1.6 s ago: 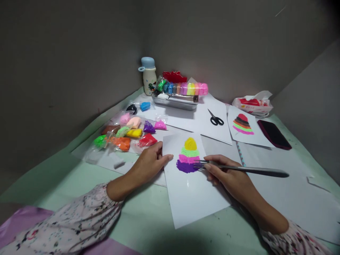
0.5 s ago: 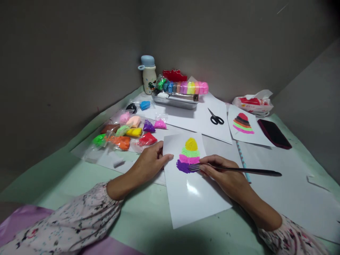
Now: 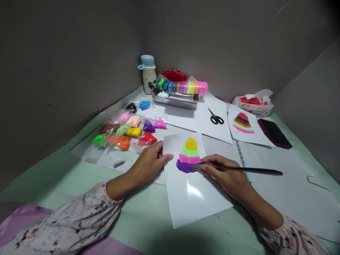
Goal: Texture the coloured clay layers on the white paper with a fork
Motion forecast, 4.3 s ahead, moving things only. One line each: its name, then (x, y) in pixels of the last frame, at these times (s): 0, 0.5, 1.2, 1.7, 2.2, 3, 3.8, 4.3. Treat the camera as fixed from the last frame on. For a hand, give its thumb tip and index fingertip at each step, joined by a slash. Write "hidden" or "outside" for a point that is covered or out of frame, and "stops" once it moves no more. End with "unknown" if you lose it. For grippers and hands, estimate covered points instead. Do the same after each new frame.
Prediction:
metal fork: (236, 169) (239, 168) (244, 167) (245, 167) (236, 167) (237, 166) (242, 166) (245, 162)
right hand: (202, 165)/(201, 162) (205, 165)/(203, 162) (209, 163)/(208, 161) (209, 162)/(209, 161) (202, 164)/(201, 161) (204, 164)/(202, 162) (209, 163)/(208, 161) (212, 161)/(211, 160)

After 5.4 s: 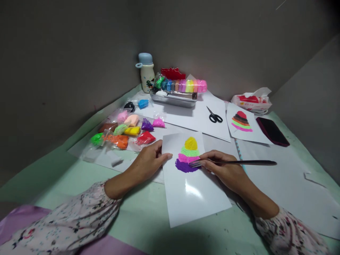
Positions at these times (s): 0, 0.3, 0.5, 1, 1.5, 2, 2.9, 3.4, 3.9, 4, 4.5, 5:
metal fork: (233, 162) (235, 162) (238, 162) (242, 160) (235, 162) (231, 163) (237, 162) (243, 161) (238, 162) (236, 162) (235, 162) (240, 161)
right hand: (201, 162)/(200, 159) (204, 161)/(202, 159) (205, 161)/(203, 158) (210, 160)/(208, 157) (203, 161)/(201, 158) (200, 162)/(198, 160) (206, 161)/(204, 159) (210, 161)/(208, 158) (205, 161)/(203, 158) (203, 161)/(201, 158) (203, 161)/(201, 158) (208, 160)/(206, 158)

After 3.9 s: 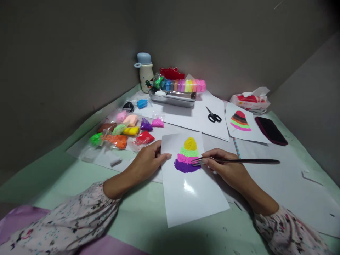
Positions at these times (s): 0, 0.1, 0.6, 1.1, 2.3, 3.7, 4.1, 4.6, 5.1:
metal fork: (236, 161) (234, 161) (233, 161) (238, 160) (237, 161) (248, 160) (239, 162) (232, 163) (231, 162)
right hand: (203, 160)/(202, 157) (202, 160)/(200, 157) (201, 161)/(200, 158) (207, 160)/(205, 157) (205, 160)/(203, 158) (213, 154)/(212, 151) (205, 159)/(204, 154) (200, 160)/(198, 156) (199, 160)/(198, 156)

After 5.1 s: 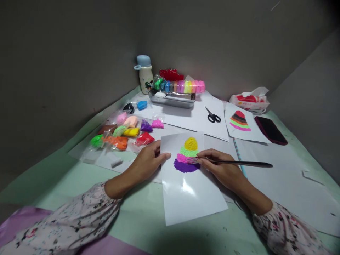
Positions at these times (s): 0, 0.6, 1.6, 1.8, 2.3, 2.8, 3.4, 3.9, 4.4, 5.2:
metal fork: (230, 162) (238, 162) (239, 163) (240, 162) (250, 160) (242, 164) (237, 165) (236, 166) (241, 163) (238, 164)
right hand: (199, 160)/(197, 157) (206, 159)/(204, 156) (206, 160)/(204, 157) (207, 160)/(205, 157) (216, 154)/(214, 152) (208, 159)/(207, 154) (205, 162)/(202, 158) stops

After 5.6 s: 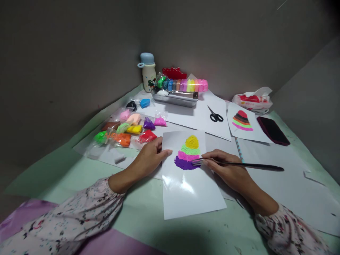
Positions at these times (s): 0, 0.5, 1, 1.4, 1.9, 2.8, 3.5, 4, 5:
metal fork: (237, 164) (235, 165) (241, 163) (236, 166) (239, 165) (234, 167) (242, 168) (236, 170) (253, 165)
right hand: (205, 161)/(202, 159) (203, 162)/(199, 159) (208, 161)/(206, 159) (202, 162)/(198, 160) (207, 162)/(203, 160) (202, 163)/(198, 161) (207, 163)/(203, 161) (203, 166)/(198, 163) (217, 154)/(216, 150)

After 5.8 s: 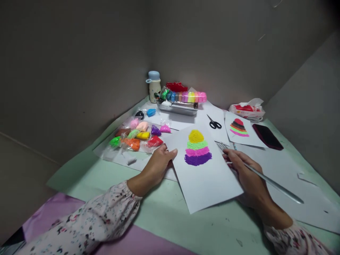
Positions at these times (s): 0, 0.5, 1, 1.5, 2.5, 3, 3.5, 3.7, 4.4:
metal fork: (257, 171) (270, 178) (241, 166) (261, 191) (242, 195) (239, 195) stops
white paper with yellow, green, pink and purple clay layers: (203, 165) (221, 197) (202, 200) (204, 179) (201, 167) stops
left hand: (180, 149)/(178, 145) (185, 155)/(190, 156) (198, 163)/(197, 165) (186, 155)/(185, 157) (186, 151)/(184, 156) stops
right hand: (228, 154)/(224, 152) (232, 176)/(226, 170) (214, 177)/(207, 170) (232, 163)/(231, 155) (219, 173)/(216, 163) (217, 173)/(213, 163) stops

